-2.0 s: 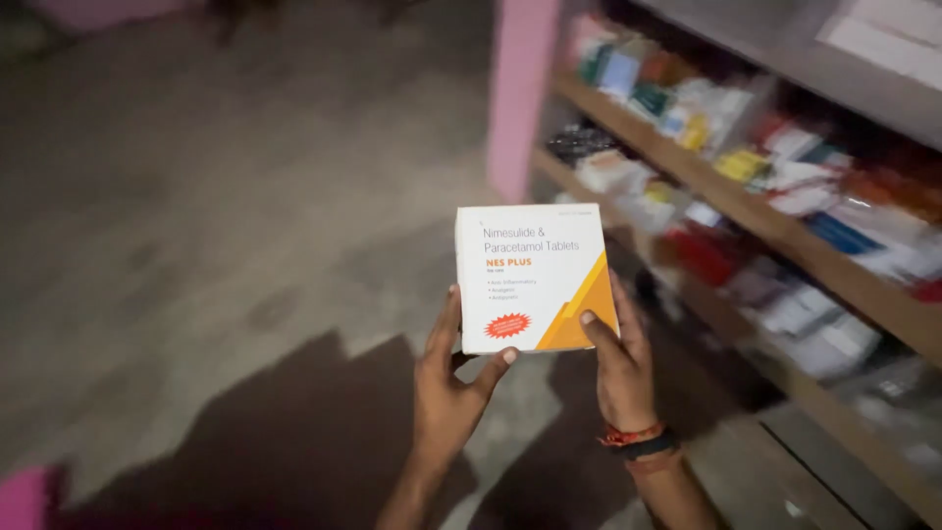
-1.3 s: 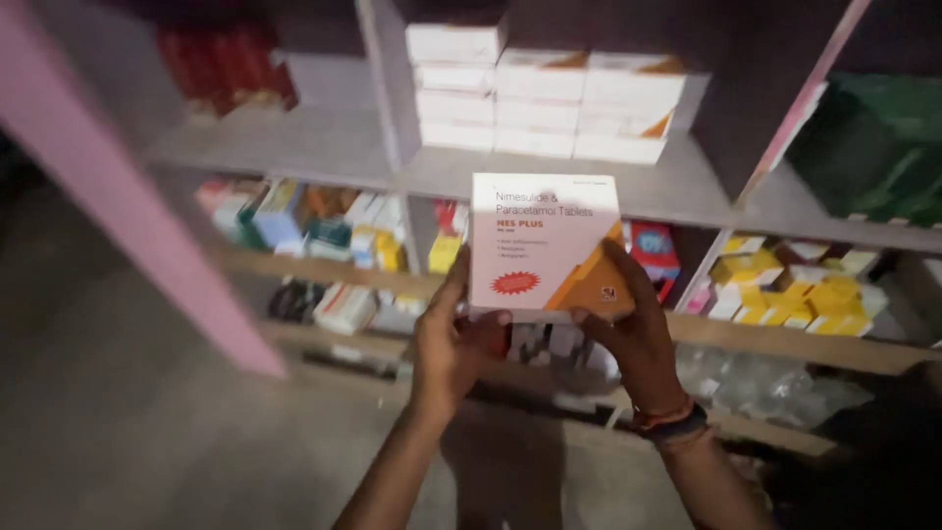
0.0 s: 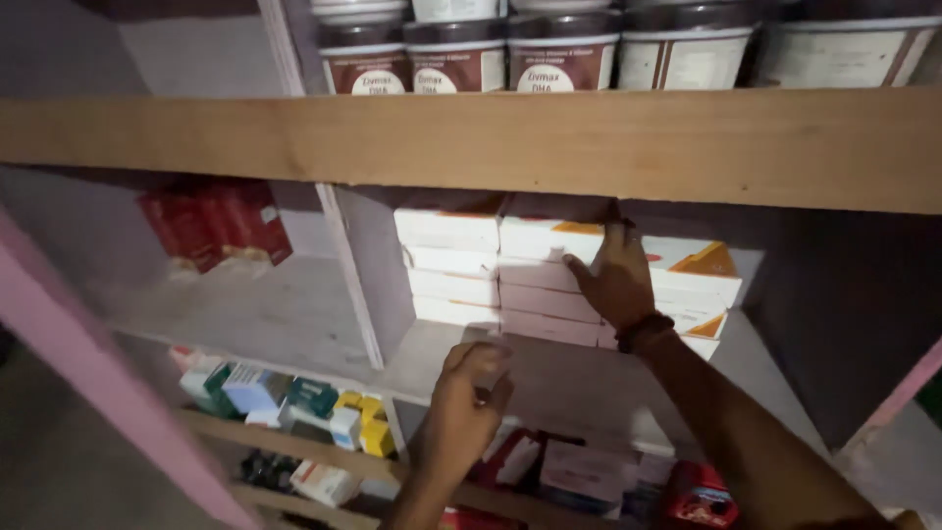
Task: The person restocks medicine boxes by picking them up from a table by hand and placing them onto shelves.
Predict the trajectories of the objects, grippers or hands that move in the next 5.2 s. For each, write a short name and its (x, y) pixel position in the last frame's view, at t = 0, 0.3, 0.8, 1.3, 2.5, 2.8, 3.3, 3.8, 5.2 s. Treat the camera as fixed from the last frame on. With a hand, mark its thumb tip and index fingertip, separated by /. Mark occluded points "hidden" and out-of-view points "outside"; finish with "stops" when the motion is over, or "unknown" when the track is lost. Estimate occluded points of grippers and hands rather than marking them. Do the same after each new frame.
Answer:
white and orange Nes Plus box: (556, 230) (492, 184) stops
left hand: (506, 382)/(507, 354) (442, 476)/(439, 447) outside unknown
right hand: (565, 258)/(606, 208) (519, 356)/(533, 323) outside unknown

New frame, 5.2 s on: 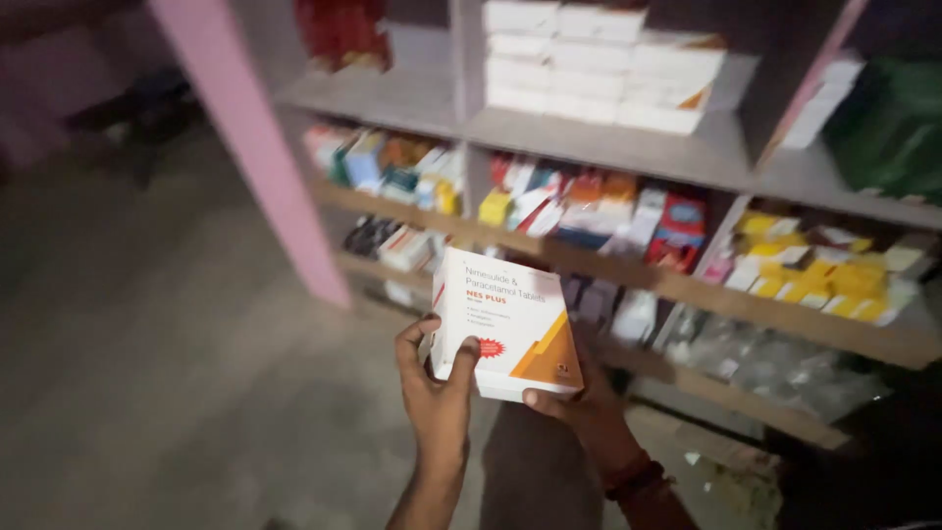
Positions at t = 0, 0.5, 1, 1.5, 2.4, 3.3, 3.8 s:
white and orange Nes Plus box: (508, 324) (694, 115) outside outside stops
left hand: (470, 347)/(440, 328) (661, 158)/(630, 98) (707, 4)/outside (666, 78)/(656, 68) (449, 425)/(437, 422) unknown
right hand: (527, 393)/(545, 322) (693, 185)/(732, 132) (780, 5)/outside (747, 23)/(781, 11) (452, 348)/(447, 351) outside unknown

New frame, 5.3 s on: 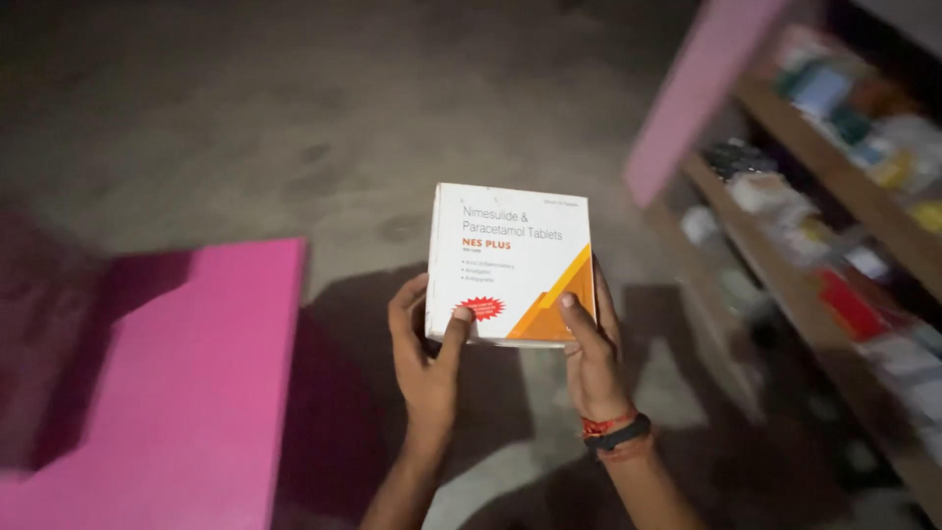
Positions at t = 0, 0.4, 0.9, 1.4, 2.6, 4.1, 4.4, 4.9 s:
white and orange Nes Plus box: (511, 265) (827, 206) outside outside outside stops
left hand: (461, 310)/(428, 279) (760, 279)/(724, 181) outside outside outside outside/(423, 528) outside outside
right hand: (568, 299)/(574, 253) (870, 266)/(885, 233) outside outside outside (472, 387)/(464, 388) (318, 439)/(312, 439) (118, 376)/(159, 333)

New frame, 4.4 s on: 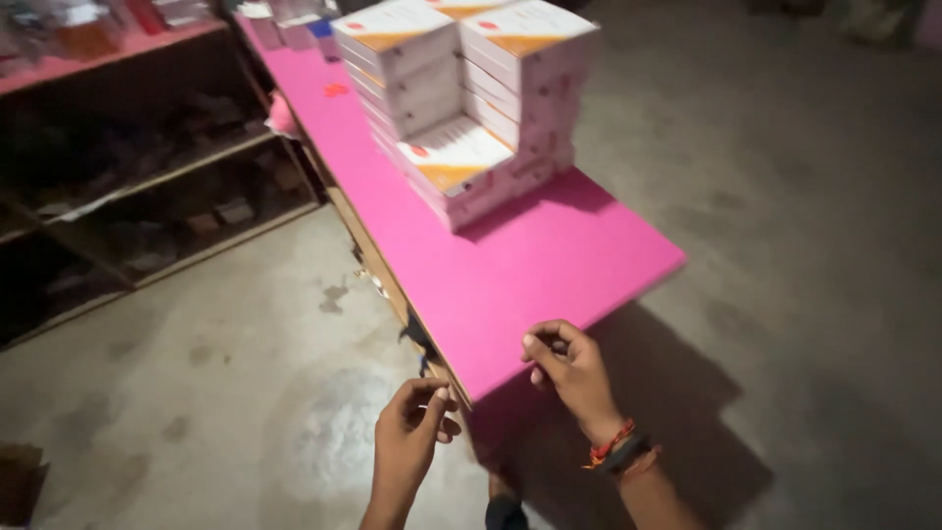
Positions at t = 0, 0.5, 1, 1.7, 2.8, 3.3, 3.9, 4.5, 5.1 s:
white and orange Nes Plus box: (455, 155) (455, 155) (472, 140) (594, 219) hidden hidden hidden hidden hidden
left hand: (444, 390)/(448, 385) (418, 241)/(420, 241) (434, 169)/(425, 171) (558, 222)/(571, 215) unknown
right hand: (530, 338)/(527, 335) (495, 224)/(522, 221) (477, 206)/(502, 208) (626, 310)/(642, 310) unknown

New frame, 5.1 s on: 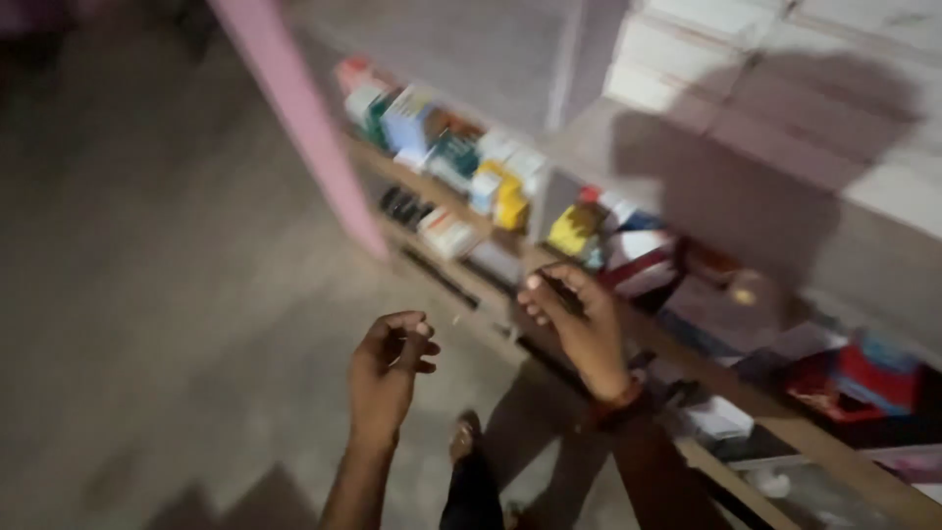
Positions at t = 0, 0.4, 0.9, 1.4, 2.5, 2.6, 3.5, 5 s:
left hand: (421, 329)/(421, 320) outside outside unknown
right hand: (537, 289)/(533, 287) (373, 491)/(369, 484) outside unknown

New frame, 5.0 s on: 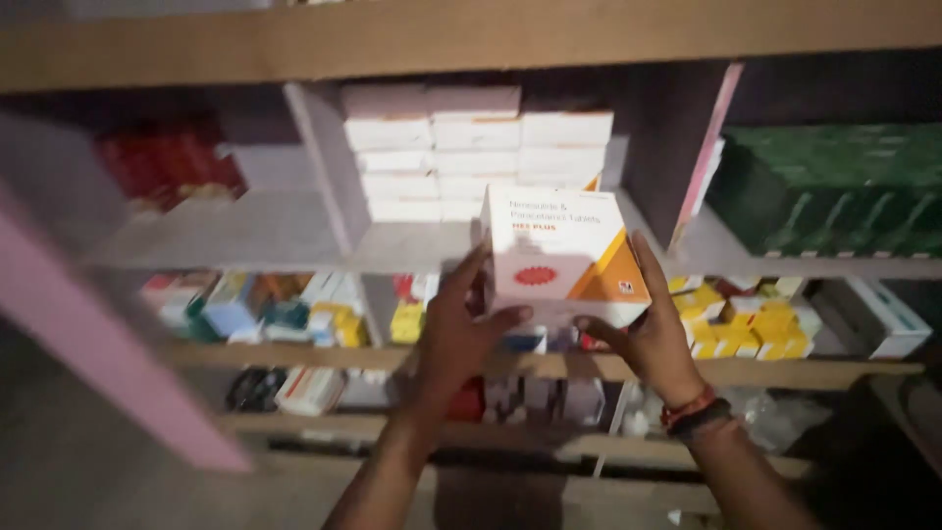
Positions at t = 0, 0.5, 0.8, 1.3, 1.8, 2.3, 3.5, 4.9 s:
white and orange Nes Plus box: (562, 252) (618, 84) (605, 76) (601, 61) hidden hidden hidden hidden
left hand: (528, 311)/(489, 242) (574, 123)/(549, 84) (559, 96)/(538, 86) (536, 174)/(531, 168) (430, 374)/(428, 370) outside unknown
right hand: (582, 322)/(629, 236) (629, 118)/(658, 75) (613, 96)/(653, 91) (602, 109)/(630, 91) (468, 301)/(465, 302) outside unknown

